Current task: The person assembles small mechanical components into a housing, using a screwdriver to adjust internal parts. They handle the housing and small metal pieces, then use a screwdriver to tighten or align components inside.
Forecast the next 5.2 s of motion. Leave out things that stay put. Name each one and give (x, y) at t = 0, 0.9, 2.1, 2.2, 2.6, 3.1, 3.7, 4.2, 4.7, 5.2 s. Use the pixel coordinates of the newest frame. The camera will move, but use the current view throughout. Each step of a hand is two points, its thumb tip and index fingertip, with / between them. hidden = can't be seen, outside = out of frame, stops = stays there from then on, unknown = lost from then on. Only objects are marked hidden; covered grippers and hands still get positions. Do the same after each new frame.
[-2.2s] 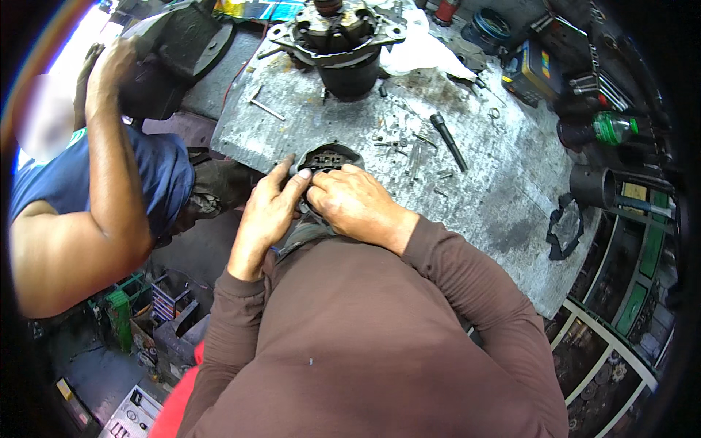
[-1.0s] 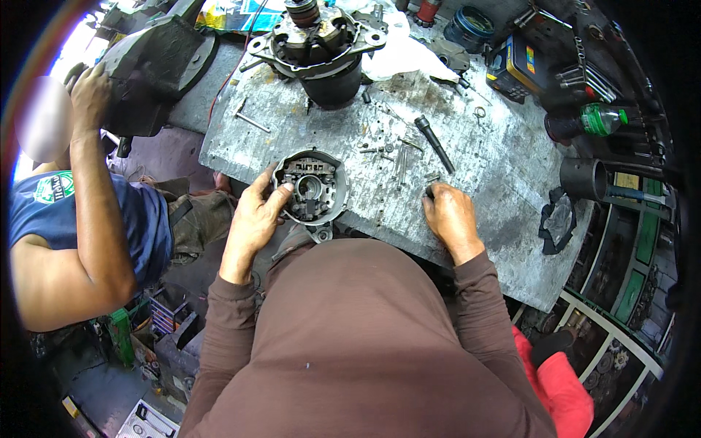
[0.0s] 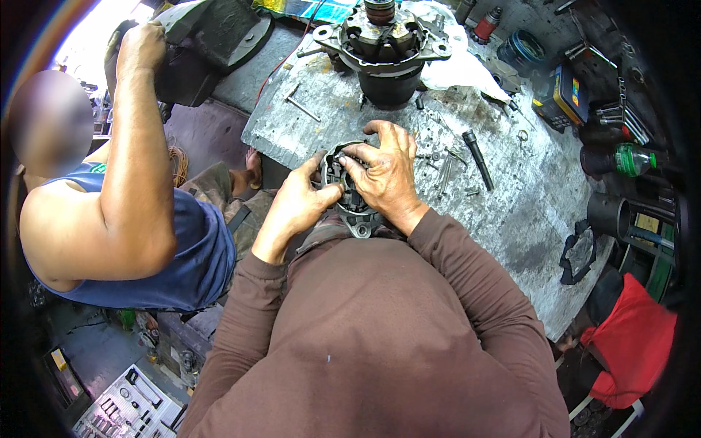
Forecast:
left hand: (337, 191)/(325, 159) (349, 192)/(326, 153) (346, 207)/(326, 158) (347, 206)/(326, 155) (332, 198)/(320, 158) (332, 195)/(322, 159) (335, 208)/(317, 155) (335, 205)/(321, 150) (340, 203)/(323, 148) (343, 201)/(328, 143)
right hand: (344, 162)/(348, 152) (350, 162)/(355, 152) (341, 162)/(353, 156) (342, 162)/(353, 155) (479, 196)/(480, 184) (439, 184)/(443, 177) (439, 184)/(444, 172) (450, 194)/(454, 184) (387, 178)/(387, 174) (390, 177)/(391, 172)

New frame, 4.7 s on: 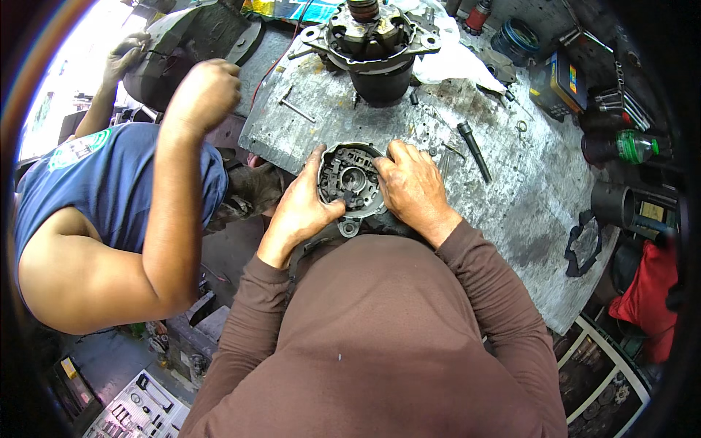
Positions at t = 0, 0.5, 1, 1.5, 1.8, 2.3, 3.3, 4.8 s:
round metal alternator housing: (353, 181) (357, 180) (347, 180) (305, 263) (268, 291) (223, 317) (130, 240) (133, 71)
left hand: (338, 203)/(319, 148) (341, 201)/(324, 144) (337, 192)/(314, 157) (286, 271)/(278, 249) (253, 302)/(247, 283) (216, 328)/(207, 315) (126, 248)/(125, 239) (126, 71)/(133, 62)
right hand: (384, 176)/(384, 172) (387, 174)/(389, 169) (424, 205)/(427, 190) (440, 221)/(442, 213) (379, 254)/(381, 244) (363, 263)/(368, 254) (273, 239)/(281, 239) (153, 118)/(159, 116)

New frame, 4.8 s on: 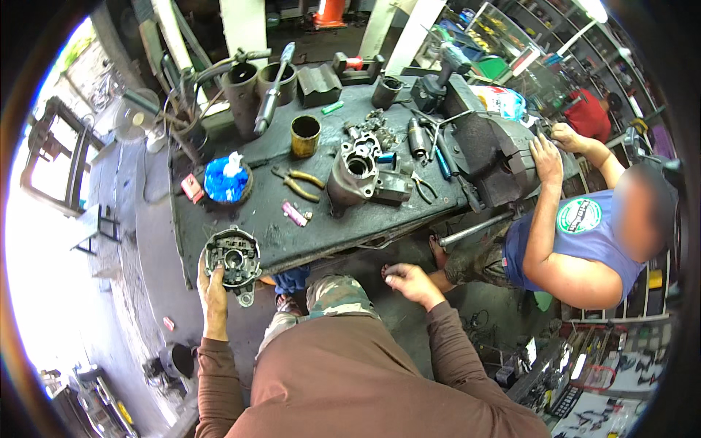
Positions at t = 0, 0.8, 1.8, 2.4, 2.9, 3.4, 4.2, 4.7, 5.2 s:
round metal alternator housing: (233, 260) (223, 282) (235, 276) (235, 278) (234, 279) (230, 252) (232, 258) stops
blue-handled screwdriver: (384, 159) (384, 159) (374, 166) (382, 153) (415, 130) (322, 198) (246, 250) (261, 247) (258, 251)
left hand: (218, 266)/(209, 247) (208, 289)/(198, 278) (221, 286)/(208, 270) (223, 287)/(210, 272) (222, 288)/(210, 272) (214, 258)/(206, 236) (220, 261)/(211, 237) stops
right hand: (387, 278)/(385, 273) (418, 166)/(419, 158) (384, 167)/(392, 163) (391, 151)/(398, 156) (444, 143)/(441, 141) (385, 203)/(383, 187) (292, 253)/(287, 241) (302, 247)/(298, 235) (285, 254)/(290, 234)

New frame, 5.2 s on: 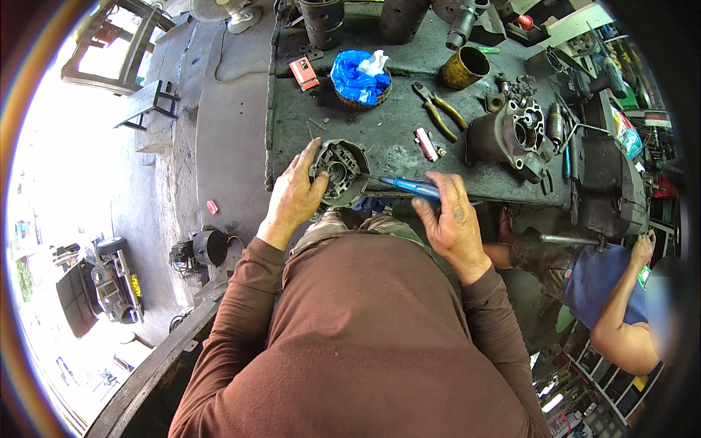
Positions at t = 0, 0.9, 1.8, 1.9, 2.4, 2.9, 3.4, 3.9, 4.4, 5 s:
round metal alternator housing: (340, 173) (348, 173) (352, 174) (353, 173) (355, 170) stops
blue-handled screwdriver: (406, 185) (411, 190) (400, 203) (399, 204) (407, 205) (408, 208) (409, 204) (406, 205) (401, 209) (396, 201)
left hand: (325, 174)/(315, 138) (333, 175)/(324, 139) (343, 183)/(345, 141) (343, 182)/(345, 141) (345, 177)/(346, 136) (350, 175)/(347, 137) (349, 173)/(348, 136) (352, 176)/(354, 136) (353, 170)/(356, 135) (349, 176)/(355, 138)
right hand: (421, 193)/(434, 172) (430, 196)/(442, 172) (423, 217)/(434, 226) (423, 214)/(432, 231) (420, 224)/(436, 214) (424, 220)/(428, 228) (419, 226)/(439, 214) (421, 221)/(436, 225) (416, 226)/(421, 232) (411, 215)/(412, 201)

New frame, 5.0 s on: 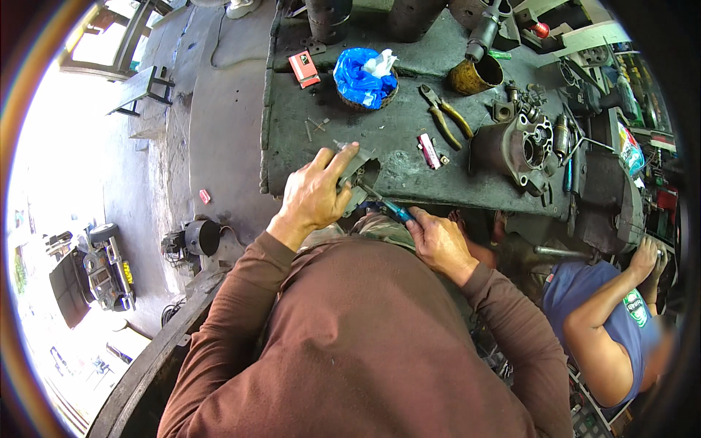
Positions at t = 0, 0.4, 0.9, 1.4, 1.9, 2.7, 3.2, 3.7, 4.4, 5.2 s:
round metal alternator housing: (358, 178) (355, 179) (341, 177) (349, 175) (351, 175) (354, 183) (356, 190) (355, 193) stops
blue-handled screwdriver: (394, 208) (387, 208) (424, 197) (421, 194) (423, 195) (417, 214) (416, 212) (411, 222) stops
left hand: (348, 183)/(356, 143) (342, 187)/(352, 147) (345, 156)/(360, 145) (375, 149)/(367, 138) (379, 152)/(368, 141) (384, 166)/(373, 150) (385, 169)/(373, 157) (386, 175)/(375, 161) stops
right hand: (409, 224)/(411, 208) (406, 217)/(408, 227) (440, 215)/(443, 199) (436, 210)/(440, 195) (436, 210)/(440, 194) (429, 226)/(437, 224) (425, 230)/(440, 222) (420, 229)/(422, 237) (425, 227)/(429, 229) (423, 224)/(421, 233)

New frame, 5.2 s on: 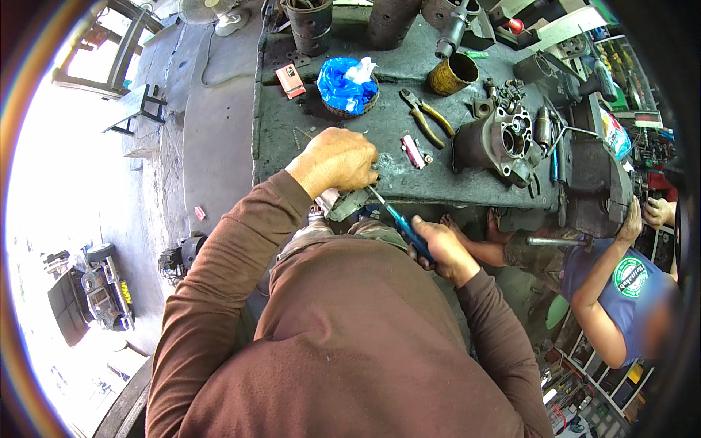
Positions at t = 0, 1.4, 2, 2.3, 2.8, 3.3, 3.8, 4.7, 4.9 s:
round metal alternator housing: (343, 199) (342, 198) (341, 198) (339, 200) (330, 191) stops
blue-handled screwdriver: (401, 223) (403, 220) (403, 222) (393, 219) (385, 213) stops
right hand: (412, 222)/(411, 232) (416, 228)/(418, 235) (411, 236)/(423, 228) (410, 229)/(411, 233) (395, 235)/(407, 228) (399, 230)/(404, 228) (400, 221)/(395, 232) (395, 225)/(389, 234) (396, 242)/(406, 222)

